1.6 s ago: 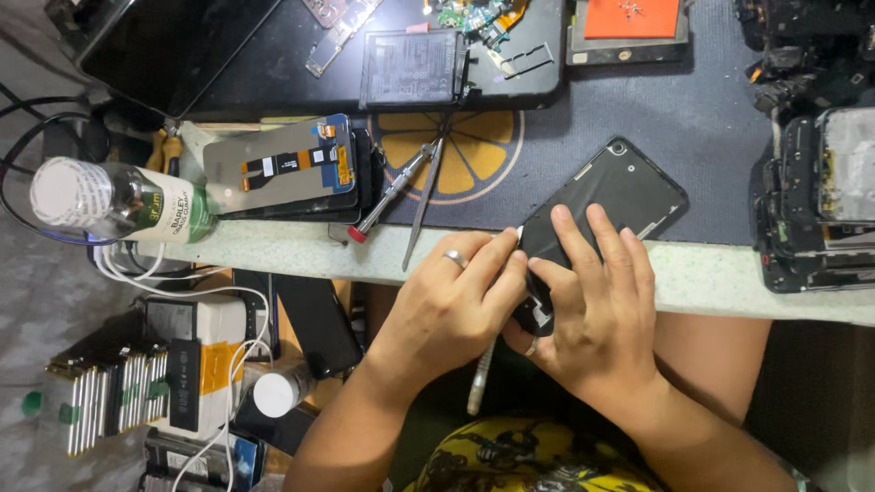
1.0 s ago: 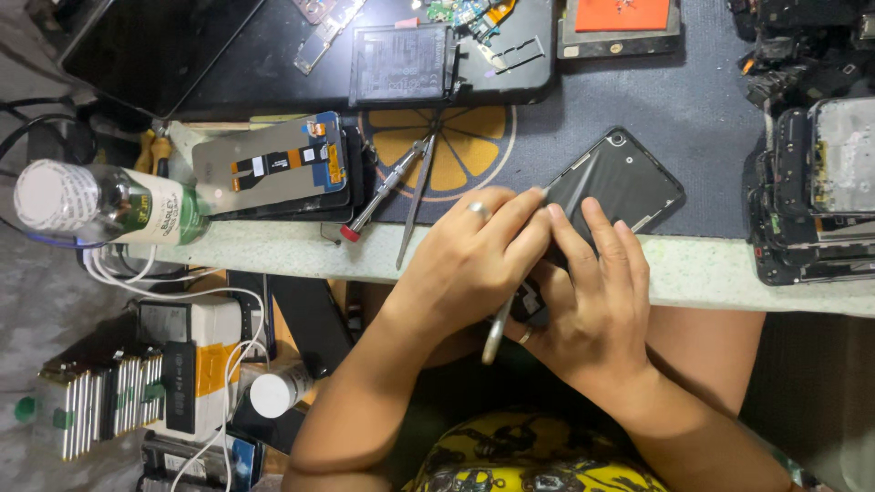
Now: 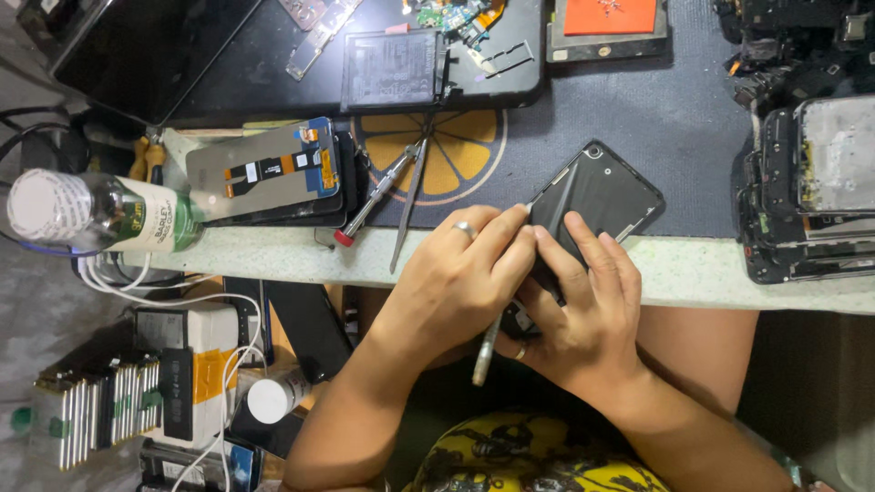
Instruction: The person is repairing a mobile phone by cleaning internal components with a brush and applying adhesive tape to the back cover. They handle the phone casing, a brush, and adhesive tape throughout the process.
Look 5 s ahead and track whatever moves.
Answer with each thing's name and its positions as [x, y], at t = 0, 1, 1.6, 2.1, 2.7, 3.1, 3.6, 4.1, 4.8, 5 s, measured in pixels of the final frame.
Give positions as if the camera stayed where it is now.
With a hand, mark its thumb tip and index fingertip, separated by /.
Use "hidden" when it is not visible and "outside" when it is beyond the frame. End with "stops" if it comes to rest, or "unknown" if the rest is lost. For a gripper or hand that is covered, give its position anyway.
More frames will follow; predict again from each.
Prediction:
metal craft knife: [502, 301] [528, 271] [546, 256] [552, 250] [557, 248] [560, 245] [556, 251] [549, 243] [547, 226] [545, 240]
left hand: [511, 268]/[524, 229] [538, 242]/[549, 202] [557, 225]/[566, 189] [566, 219]/[575, 184] [571, 215]/[580, 182] [573, 211]/[581, 184] [568, 220]/[578, 186] [565, 206]/[575, 181] [571, 191]/[579, 169] [564, 200]/[574, 179]
right hand: [483, 319]/[515, 257] [485, 309]/[516, 274] [487, 308]/[521, 275] [489, 308]/[519, 275] [490, 305]/[523, 271] [492, 307]/[520, 274] [493, 308]/[523, 278] stops

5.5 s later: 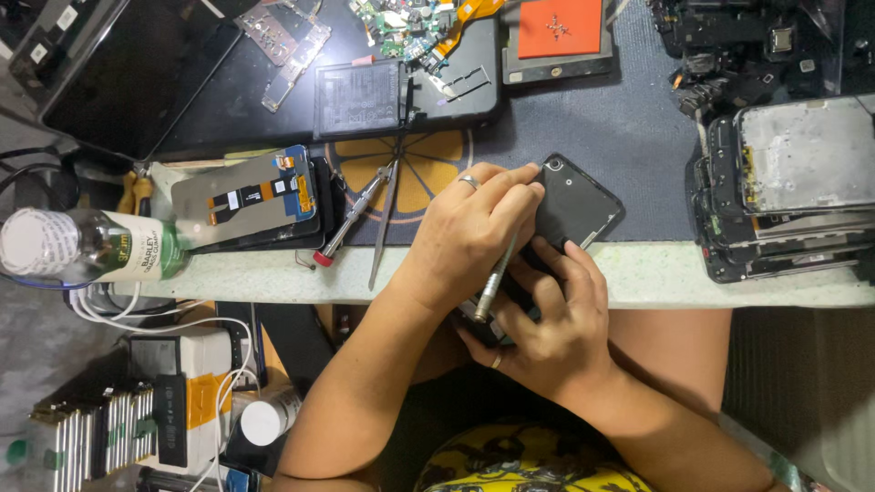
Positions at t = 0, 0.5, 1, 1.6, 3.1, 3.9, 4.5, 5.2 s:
black phone frame: [536, 249] [535, 249] [539, 249] [531, 260] stops
metal craft knife: [510, 249] [523, 251] [529, 243] [491, 246] [467, 303] stops
left hand: [524, 210]/[532, 187] [529, 219]/[540, 186] [538, 208]/[546, 186] [526, 209]/[532, 185] [480, 276]/[477, 268] stops
right hand: [467, 317]/[493, 283] [467, 321]/[495, 291] [471, 321]/[498, 290] [481, 335]/[496, 301] [530, 164]/[533, 150] [543, 174]/[548, 177] [536, 175]/[539, 183] [544, 164]/[553, 153]

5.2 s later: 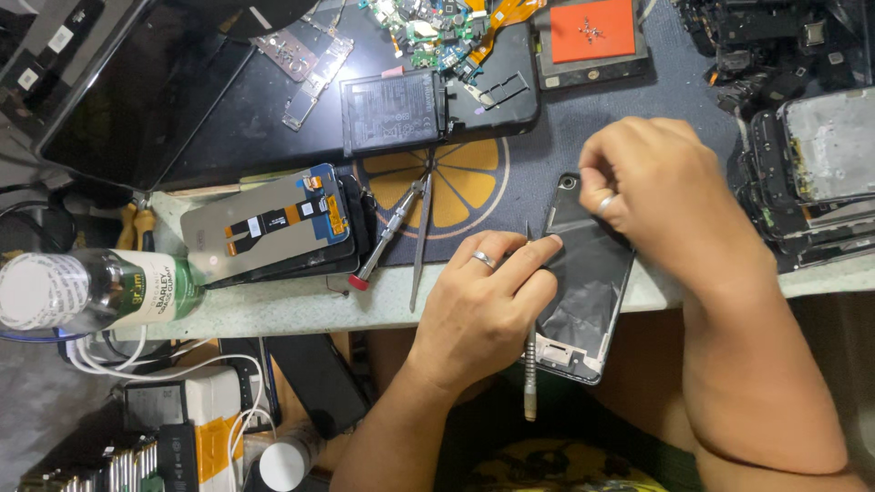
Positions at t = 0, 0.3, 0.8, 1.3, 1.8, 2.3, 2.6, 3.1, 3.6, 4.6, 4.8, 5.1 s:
black phone frame: [584, 279] [582, 279] [591, 284] [585, 278] [591, 253] [586, 254] [585, 252] [584, 247] stops
metal craft knife: [530, 324] [530, 324] [531, 325] [523, 323] [447, 304] [472, 411] [475, 409] [488, 406] [500, 397] [503, 380] [533, 319] [519, 349]
left hand: [540, 295]/[536, 285] [537, 294]/[536, 286] [536, 293]/[544, 284] [533, 291]/[556, 274] [515, 268]/[507, 252] [499, 342]/[497, 344] [497, 355]/[500, 348] [507, 359]/[506, 339] [518, 355]/[514, 328] [528, 344]/[520, 312] [544, 284]/[547, 261] [530, 325]/[534, 283]
right hand: [585, 177]/[597, 166] [642, 205]/[649, 196] [619, 372]/[631, 371] [557, 377]/[547, 316] [572, 298]/[546, 257] [519, 342]/[525, 269] [521, 339]/[525, 272] [555, 323]/[523, 276] [565, 325]/[525, 276] [559, 304]/[552, 269] [555, 304]/[561, 280] [559, 312]/[552, 273]

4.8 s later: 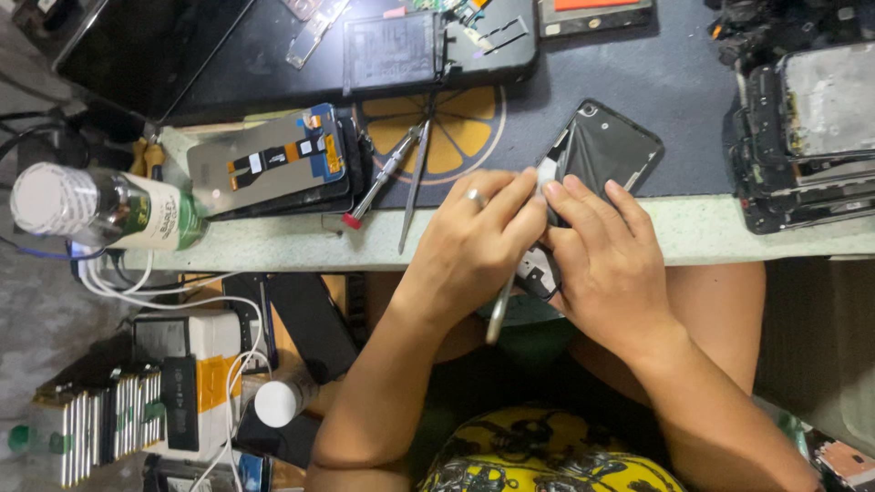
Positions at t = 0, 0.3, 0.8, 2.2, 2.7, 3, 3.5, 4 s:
metal craft knife: [517, 262] [499, 289] [548, 207] [458, 340] [458, 340] [468, 328] [491, 293] [528, 226]
left hand: [530, 230]/[534, 204] [513, 268]/[518, 224] [565, 182]/[567, 160] [474, 309]/[480, 284] [481, 287]/[479, 277] [488, 279]/[487, 262] [509, 249]/[509, 228] [547, 195]/[547, 177]
right hand: [545, 258]/[551, 230] [548, 266]/[542, 222] [534, 268]/[551, 234] [529, 271]/[538, 225] [521, 274]/[516, 215] [532, 269]/[516, 217] [537, 270]/[531, 222] [539, 270]/[543, 238]

